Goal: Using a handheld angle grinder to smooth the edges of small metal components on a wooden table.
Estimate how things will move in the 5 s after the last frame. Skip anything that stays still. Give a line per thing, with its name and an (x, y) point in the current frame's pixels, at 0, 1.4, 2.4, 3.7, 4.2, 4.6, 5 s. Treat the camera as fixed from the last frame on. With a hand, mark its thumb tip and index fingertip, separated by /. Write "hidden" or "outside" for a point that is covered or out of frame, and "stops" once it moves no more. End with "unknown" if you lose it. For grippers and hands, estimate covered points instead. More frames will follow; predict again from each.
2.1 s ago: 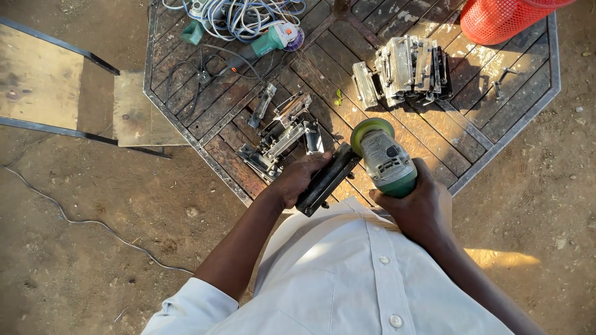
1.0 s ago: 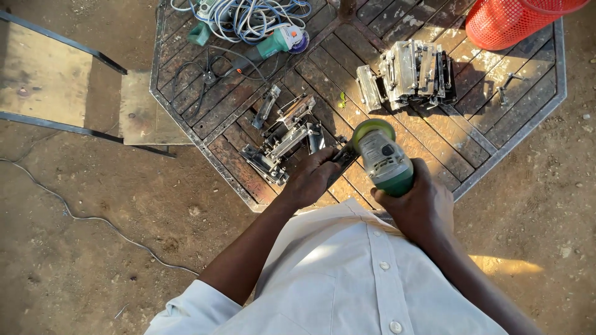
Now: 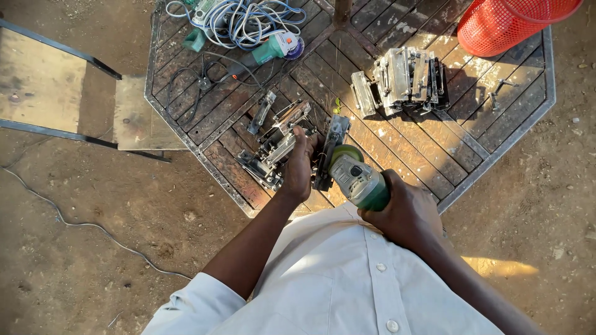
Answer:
green and grey angle grinder with yellow-green disc: (359, 181) (365, 192) (376, 176) (396, 179) (387, 177) (382, 181) (389, 183)
long grey metal bracket: (331, 152) (319, 134) (315, 129) (318, 117) (340, 147) (334, 152) (330, 147)
left hand: (292, 125)/(315, 133) (319, 131)/(316, 135) (316, 123)/(312, 130) (300, 112)/(306, 100) (328, 136)/(338, 132) (320, 138)/(329, 138) (321, 131)/(328, 122)
right hand: (363, 213)/(381, 184) (363, 224)/(386, 196) (368, 211)/(392, 185) (380, 219)/(394, 188) (371, 216)/(390, 185) (369, 217)/(385, 184) (379, 225)/(387, 196)

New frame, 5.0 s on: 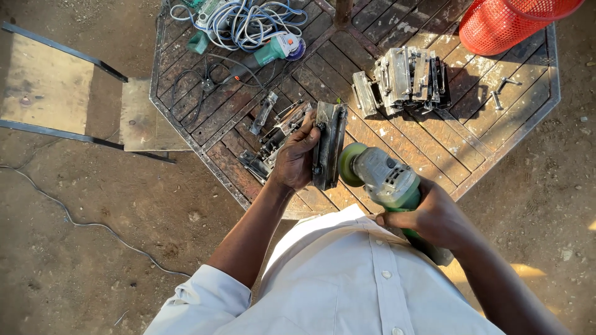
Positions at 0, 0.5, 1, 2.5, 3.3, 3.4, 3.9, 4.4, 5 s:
green and grey angle grinder with yellow-green disc: (387, 181) (382, 181) (384, 180) (388, 207) (383, 192) (386, 191) (381, 184) (388, 163) (393, 159)
long grey metal bracket: (328, 145) (331, 151) (331, 150) (319, 128) (323, 138) (325, 142) (346, 168) (350, 180) (346, 179)
left hand: (319, 129)/(326, 121) (332, 137)/(334, 132) (334, 139)/(331, 141) (300, 120)/(302, 118) (320, 136)/(318, 139) (326, 134)/(324, 136) (308, 141)/(331, 153) (344, 157)/(349, 160) (359, 177)/(355, 170)
right hand: (377, 223)/(386, 194) (377, 224)/(383, 199) (374, 220)/(381, 196) (371, 248)/(379, 223) (371, 228)/(396, 198) (374, 226)/(400, 195) (370, 220)/(397, 189) (374, 199)/(405, 174) (384, 196)/(412, 167)

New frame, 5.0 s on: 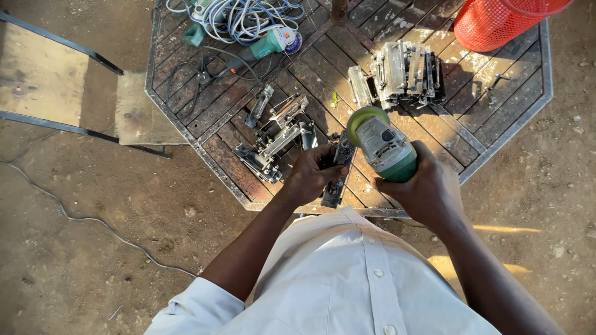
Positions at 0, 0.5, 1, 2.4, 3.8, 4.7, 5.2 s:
green and grey angle grinder with yellow-green disc: (385, 148) (398, 141) (400, 161) (372, 159) (396, 170) (392, 162) (378, 151)
long grey metal bracket: (339, 168) (341, 166) (335, 136) (330, 120) (315, 120) (312, 115) (311, 116)
left hand: (352, 167)/(348, 159) (337, 158)/(334, 150) (331, 143)/(328, 131) (331, 146)/(330, 124) (299, 141)/(293, 118) (301, 134)/(294, 110) (313, 141)/(310, 118)
right hand: (376, 185)/(403, 156) (379, 177)/(410, 155) (377, 204)/(384, 183) (367, 208)/(358, 180) (375, 207)/(384, 187) (374, 200)/(385, 181) (368, 191)/(377, 171)

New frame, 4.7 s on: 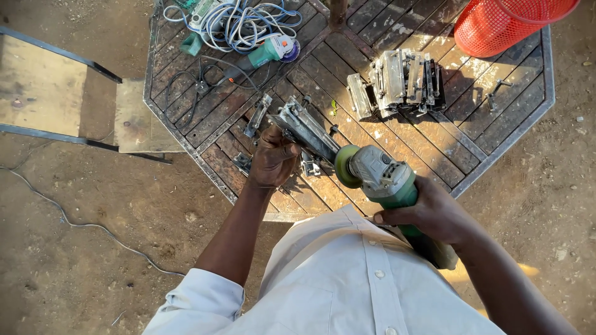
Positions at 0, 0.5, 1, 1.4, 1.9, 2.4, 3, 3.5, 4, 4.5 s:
green and grey angle grinder with yellow-green disc: (387, 181) (373, 169) (371, 159) (380, 190) (387, 183) (393, 185) (409, 191) (416, 198) (418, 198) (418, 205)
long grey metal bracket: (307, 131) (304, 133) (309, 141) (277, 123) (304, 126) (313, 140) (322, 151) (343, 170) (353, 182) (345, 160)
left hand: (296, 149)/(289, 127) (307, 159)/(304, 137) (313, 160)/(310, 141) (272, 129)/(262, 107) (289, 136)/(283, 121) (296, 133)/(293, 129) (298, 148)/(295, 141) (316, 163)/(314, 153) (322, 169)/(318, 154) (318, 163)/(308, 145)
right hand: (370, 220)/(380, 199) (363, 211)/(373, 189) (354, 200)/(363, 177) (372, 226)/(385, 205) (372, 224)/(385, 200) (381, 224)/(396, 199) (401, 232)/(414, 206) (412, 239)/(424, 204) (416, 239)/(429, 201) (410, 250)/(411, 213)

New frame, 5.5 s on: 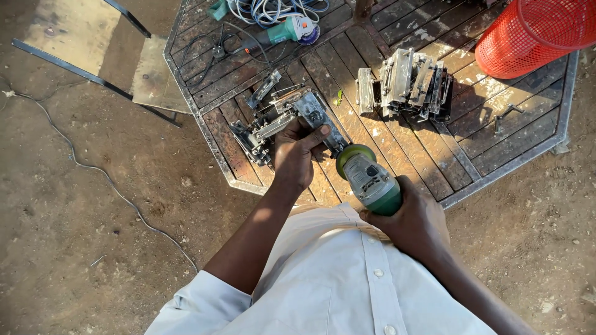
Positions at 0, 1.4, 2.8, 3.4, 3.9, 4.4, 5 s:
green and grey angle grinder with yellow-green disc: (372, 183) (395, 174) (336, 157) (324, 154) (326, 157) (317, 160) (337, 154)
long grey metal bracket: (320, 124) (369, 78) (363, 81) stops
dark rusty metal bracket: (290, 99) (290, 99) (279, 104) (286, 132) (295, 133) (303, 131) (301, 135)
left hand: (327, 128)/(314, 128) (363, 91)/(364, 80) (278, 93)/(274, 102) (267, 98)/(270, 113) (279, 127)/(284, 113) (277, 107)/(306, 112) (276, 114)/(300, 126)
right hand: (364, 215)/(389, 190) (377, 196)/(399, 191) (314, 179)/(343, 171) (305, 180)/(337, 170) (305, 183)/(338, 169) (303, 189)/(334, 169) (317, 184)/(349, 166)

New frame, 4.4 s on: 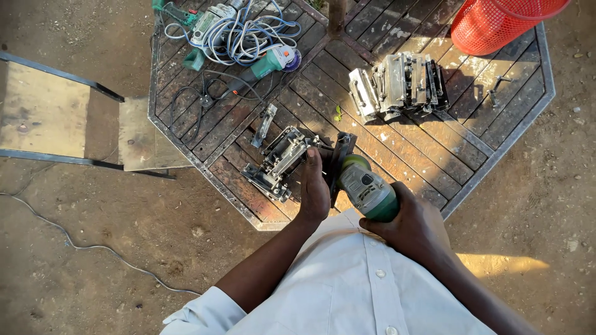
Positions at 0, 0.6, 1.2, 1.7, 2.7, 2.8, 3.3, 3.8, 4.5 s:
green and grey angle grinder with yellow-green disc: (368, 191) (387, 181) (383, 189) (385, 185) (381, 190) (381, 188) (398, 177) (388, 186) (389, 190)
dark rusty metal bracket: (341, 166) (344, 171) (349, 170) (347, 170) (349, 164) (349, 163) (347, 160) (353, 151) (340, 149)
left hand: (309, 149)/(335, 145) (313, 158)/(337, 162) (330, 167)/(327, 153) (326, 166)/(328, 150) (312, 138)/(324, 139) (310, 140)/(328, 139) (299, 139)/(321, 138) (294, 132)/(333, 138) (316, 122)/(317, 120)
right hand: (365, 225)/(386, 195) (378, 216)/(401, 188) (377, 223)/(399, 194) (378, 220)/(399, 195) (379, 223)/(399, 195) (381, 222)/(400, 192) (385, 211)/(408, 186) (376, 223)/(394, 197) (383, 225)/(402, 197)

